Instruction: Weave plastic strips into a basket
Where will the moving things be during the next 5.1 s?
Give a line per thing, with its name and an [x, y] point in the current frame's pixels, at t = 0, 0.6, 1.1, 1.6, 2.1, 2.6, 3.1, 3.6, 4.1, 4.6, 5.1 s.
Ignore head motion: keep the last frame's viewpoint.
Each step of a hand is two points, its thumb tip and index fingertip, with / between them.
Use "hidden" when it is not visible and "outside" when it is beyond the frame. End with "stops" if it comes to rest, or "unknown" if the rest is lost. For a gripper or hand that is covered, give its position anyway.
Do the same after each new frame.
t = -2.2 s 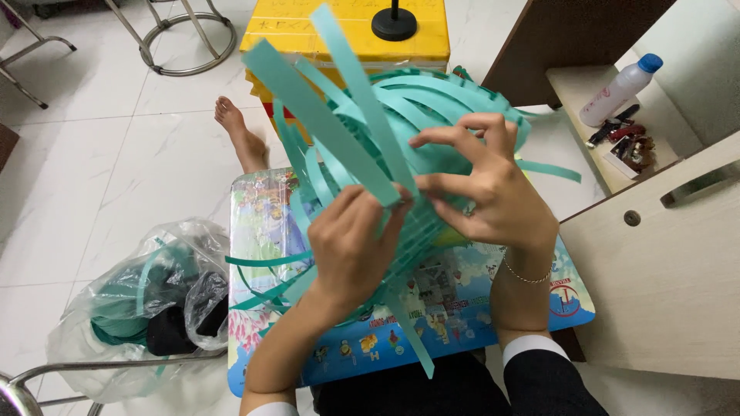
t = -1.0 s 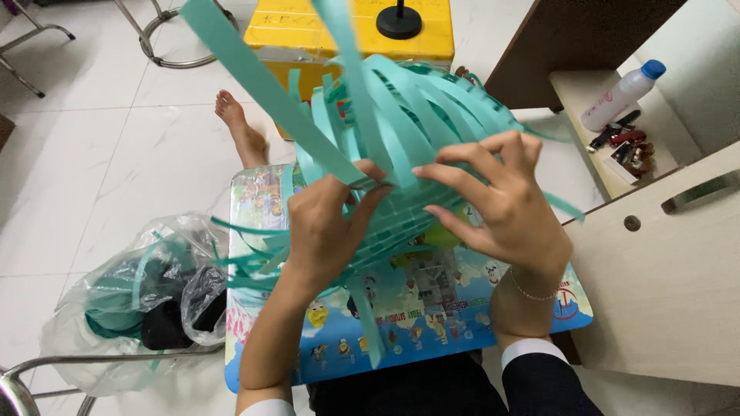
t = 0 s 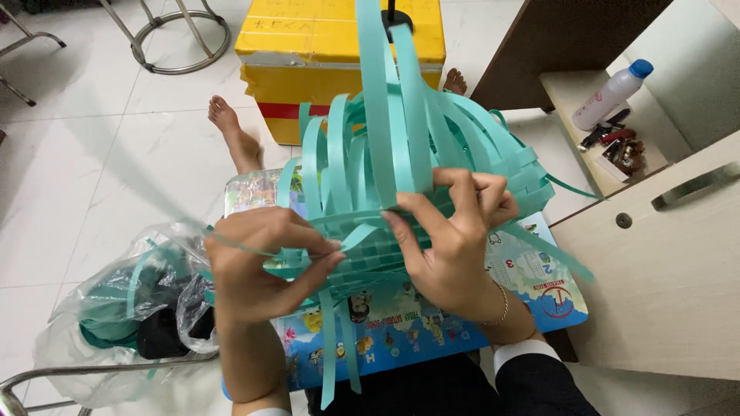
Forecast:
left hand: [343, 247]/[328, 250] [369, 218]/[349, 199] [363, 197]/[356, 194] [350, 201]/[344, 212] [336, 207]/[330, 210] [344, 183]/[329, 187] [357, 205]/[355, 188] [372, 198]/[363, 180] [354, 182]/[334, 106] [354, 193]/[360, 151] [335, 190]/[333, 171]
right hand: [385, 207]/[397, 207] [374, 207]/[382, 199] [375, 206]/[387, 205] [374, 205]/[389, 201] [377, 210]/[387, 205] [379, 214]/[390, 213] [393, 203]/[401, 207] [384, 203]/[391, 202] [376, 202]/[382, 201] [381, 219]/[387, 213] [361, 233]/[382, 210]

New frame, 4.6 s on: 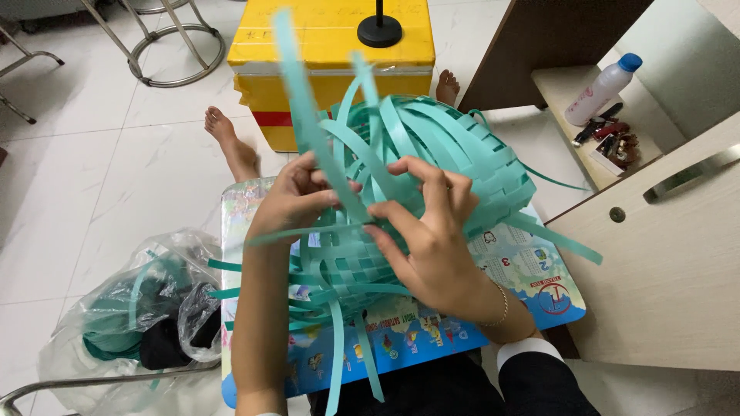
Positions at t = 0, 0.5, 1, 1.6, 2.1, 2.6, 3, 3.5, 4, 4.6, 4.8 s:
teal woven plastic basket: [397, 202] [387, 205] [382, 202] [370, 206] [387, 208] [397, 208] [401, 206] [403, 200] [404, 196] [402, 191] [406, 190]
left hand: [340, 198]/[346, 156] [321, 196]/[319, 177] [320, 194]/[322, 178] [331, 208]/[335, 186] [331, 246]/[341, 235] [350, 207]/[351, 209] [357, 220]/[349, 216] [351, 212]/[326, 180] [364, 211]/[330, 165] [354, 245]/[306, 184] [344, 248]/[366, 240]
right hand: [366, 223]/[372, 216] [348, 238]/[367, 214] [354, 242]/[367, 209] [339, 240]/[358, 214] [341, 247]/[351, 230] [349, 238]/[368, 230] [357, 223]/[376, 223] [368, 206]/[384, 206] [371, 205]/[387, 207] [379, 212]/[388, 211] [380, 202]/[391, 203]

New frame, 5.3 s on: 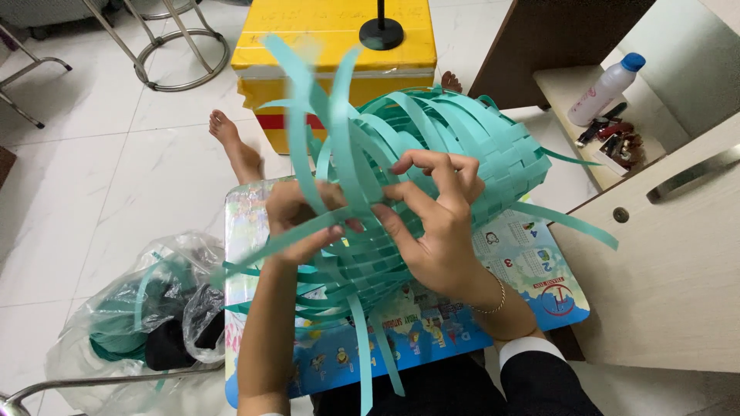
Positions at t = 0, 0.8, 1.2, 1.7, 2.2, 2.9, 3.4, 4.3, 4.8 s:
left hand: [342, 228]/[345, 217] [304, 175]/[313, 192] [309, 177]/[317, 178] [314, 181]/[320, 185] [314, 184]/[320, 185] [318, 185]/[324, 192] [317, 186]/[324, 189] [321, 204]/[339, 202] [325, 183]/[304, 161]
right hand: [375, 201]/[380, 199] [358, 210]/[361, 163] [373, 247]/[357, 183] [394, 263]/[367, 193] [391, 261]/[367, 197] [416, 253]/[399, 179] [413, 247]/[393, 174] [417, 265]/[393, 198] [404, 238]/[386, 170]

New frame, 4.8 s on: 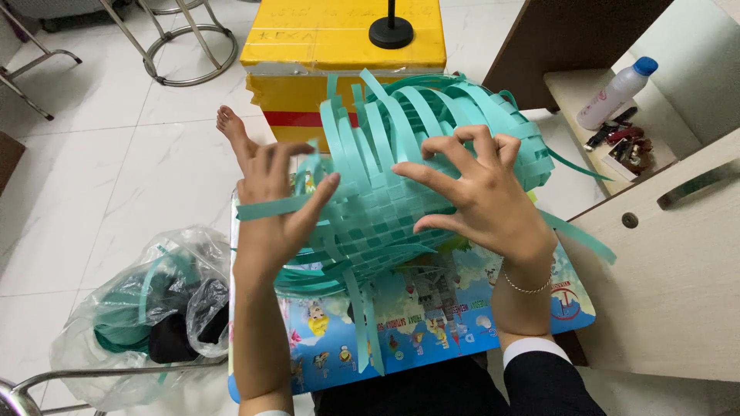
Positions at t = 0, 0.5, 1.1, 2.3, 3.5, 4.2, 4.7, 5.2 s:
teal woven plastic basket: [410, 183] [411, 184] [414, 177] [425, 175] [426, 159] [415, 151] stops
left hand: [337, 180]/[315, 157] [355, 255]/[331, 180] [377, 242]/[366, 167] [374, 240]/[368, 176] [350, 201]/[368, 158] [356, 200]/[368, 152] stops
right hand: [413, 237]/[397, 168] [409, 244]/[391, 178] [477, 215]/[486, 143] [503, 169]/[512, 102] [487, 157]/[496, 99] [489, 131]/[509, 84] [491, 127]/[518, 77] [496, 133]/[509, 86]

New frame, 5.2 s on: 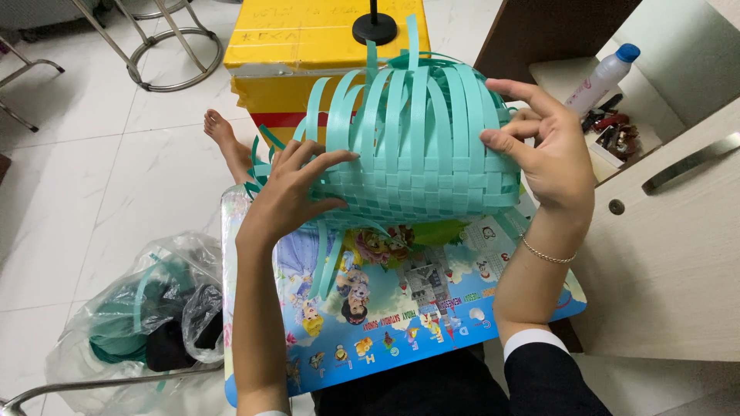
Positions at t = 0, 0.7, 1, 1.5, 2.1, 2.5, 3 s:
right hand: [480, 131]/[491, 83] [469, 126]/[486, 82] [454, 139]/[490, 65] [450, 148]/[481, 73] [471, 137]/[493, 82] [503, 100]/[532, 72] [439, 160]/[468, 151]

